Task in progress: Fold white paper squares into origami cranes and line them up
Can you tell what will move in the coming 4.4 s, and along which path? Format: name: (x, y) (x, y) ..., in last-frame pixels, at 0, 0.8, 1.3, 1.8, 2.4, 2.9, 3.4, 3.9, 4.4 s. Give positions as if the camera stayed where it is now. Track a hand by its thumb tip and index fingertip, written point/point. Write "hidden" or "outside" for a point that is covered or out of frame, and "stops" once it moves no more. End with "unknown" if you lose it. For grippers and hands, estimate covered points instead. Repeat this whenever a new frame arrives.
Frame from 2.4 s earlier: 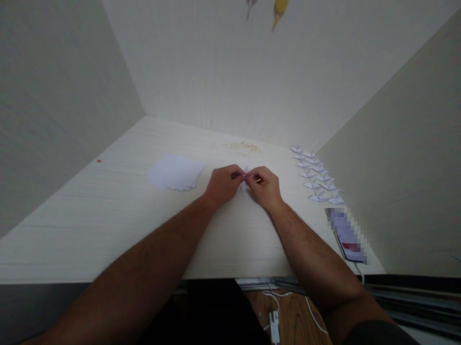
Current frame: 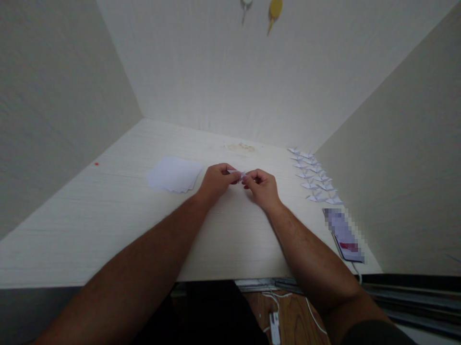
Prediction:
right hand: (243, 177)/(245, 181) (246, 179)/(250, 182) (241, 175)/(246, 174) (244, 174)/(246, 175) (243, 175)/(248, 177) (243, 174)/(246, 172) (242, 174)/(244, 174) (297, 196)/(310, 189) (264, 172)/(266, 175)

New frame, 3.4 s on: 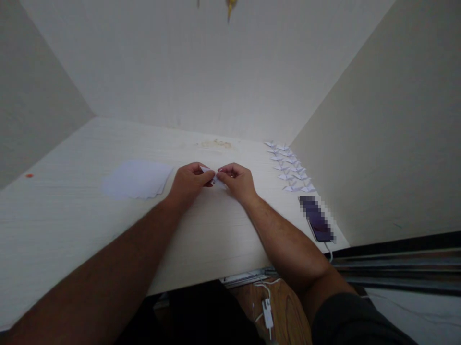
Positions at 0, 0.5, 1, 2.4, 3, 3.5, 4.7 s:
white origami crane: (215, 175) (215, 174) (213, 171) (219, 171) (220, 169) (223, 173) (227, 158)
left hand: (217, 173)/(212, 175) (214, 170)/(208, 171) (212, 167)/(206, 169) (211, 170)/(208, 173) (208, 168)/(205, 171) (210, 170)/(209, 175) (205, 165)/(205, 166)
right hand: (216, 172)/(219, 172) (273, 189)/(285, 181) (237, 169)/(242, 172) (223, 170)/(225, 177) (230, 172)/(230, 177) (234, 172)/(234, 179) (234, 161)/(233, 166)

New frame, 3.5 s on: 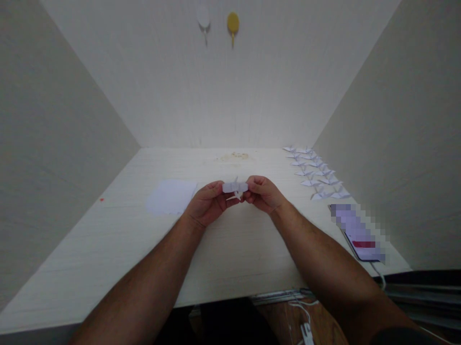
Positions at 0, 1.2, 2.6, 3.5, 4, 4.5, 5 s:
white origami crane: (236, 188) (241, 171) (275, 148) stops
left hand: (225, 184)/(226, 189) (222, 179)/(223, 180) (230, 177)/(229, 181) (230, 177)/(229, 181) (231, 177)/(230, 182) (231, 177)/(230, 182) (232, 179)/(232, 186)
right hand: (248, 185)/(250, 190) (249, 172)/(250, 177) (279, 150)/(278, 150) (278, 151)/(277, 151) (278, 151)/(278, 152) (269, 158)/(267, 159) unknown

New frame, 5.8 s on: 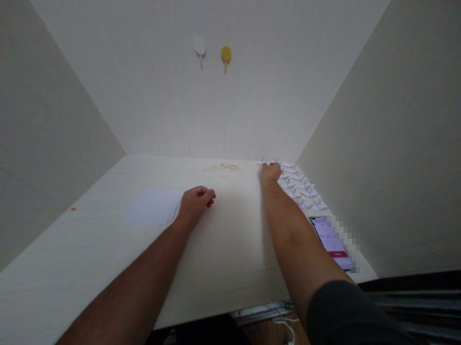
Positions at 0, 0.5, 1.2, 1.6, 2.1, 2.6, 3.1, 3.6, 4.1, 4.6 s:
white paper square: (155, 206) (155, 206) (155, 206) (155, 206) (155, 206) (155, 206) (159, 203) (159, 204) (205, 192) (207, 197)
left hand: (215, 191)/(213, 197) (215, 191)/(214, 197) (215, 191)/(214, 198) (215, 191)/(214, 198) (216, 195)/(214, 200) (166, 202)/(159, 197) (160, 212)/(151, 203) (156, 203)/(149, 200) (198, 194)/(193, 196) (197, 194)/(191, 202)
right hand: (266, 165)/(268, 165) (265, 164)/(265, 164) (265, 164)/(264, 164) (263, 165)/(262, 167) (233, 188)/(233, 197) (229, 191)/(231, 194) (226, 190)/(229, 193) (227, 191)/(229, 194) (214, 194)/(215, 191) (217, 193)/(224, 200)

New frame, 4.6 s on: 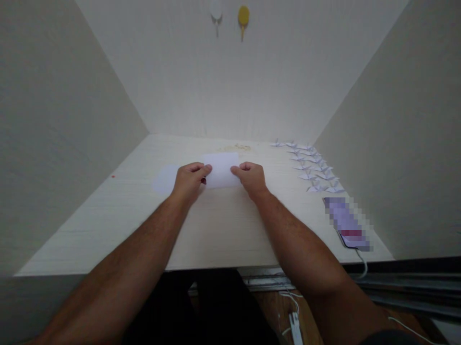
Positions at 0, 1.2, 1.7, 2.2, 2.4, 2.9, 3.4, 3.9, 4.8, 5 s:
white paper square: (221, 170) (223, 171) (221, 171) (213, 160) (211, 158) (211, 158) (215, 161) (220, 164) (226, 181) (226, 182)
left hand: (212, 167)/(207, 174) (204, 164)/(206, 167) (208, 168)/(203, 167) (198, 162)/(193, 161) (197, 162)/(191, 160) (196, 162)/(191, 160) (202, 163)/(196, 163) (209, 168)/(204, 165) (218, 171)/(217, 173) (221, 175)/(216, 175)
right hand: (231, 167)/(237, 174) (232, 170)/(241, 174) (233, 167)/(240, 175) (235, 167)/(237, 173) (231, 172)/(233, 174) (226, 177)/(229, 176) (227, 172)/(233, 175) (229, 170)/(231, 162) (219, 177)/(224, 175) (217, 181)/(223, 178)

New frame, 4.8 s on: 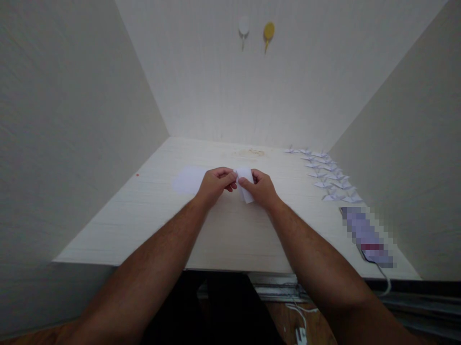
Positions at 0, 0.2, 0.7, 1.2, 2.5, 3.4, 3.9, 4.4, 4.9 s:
white paper square: (245, 184) (245, 185) (244, 186) (244, 186) (245, 191) (238, 185) (233, 183) (233, 178) (235, 184)
left hand: (238, 174)/(236, 176) (240, 178)/(235, 178) (240, 177)/(235, 179) (239, 177)/(235, 179) (238, 182)/(234, 185) (231, 175)/(227, 179) (225, 173)/(221, 175) (226, 172)/(221, 175) (227, 174)/(225, 180)
right hand: (238, 180)/(242, 178) (236, 183)/(240, 181) (240, 179)/(242, 179) (239, 179)/(242, 179) (246, 175)/(248, 179) (240, 182)/(241, 182) (239, 186)/(241, 189) (239, 180)/(245, 190) (240, 178)/(239, 187)

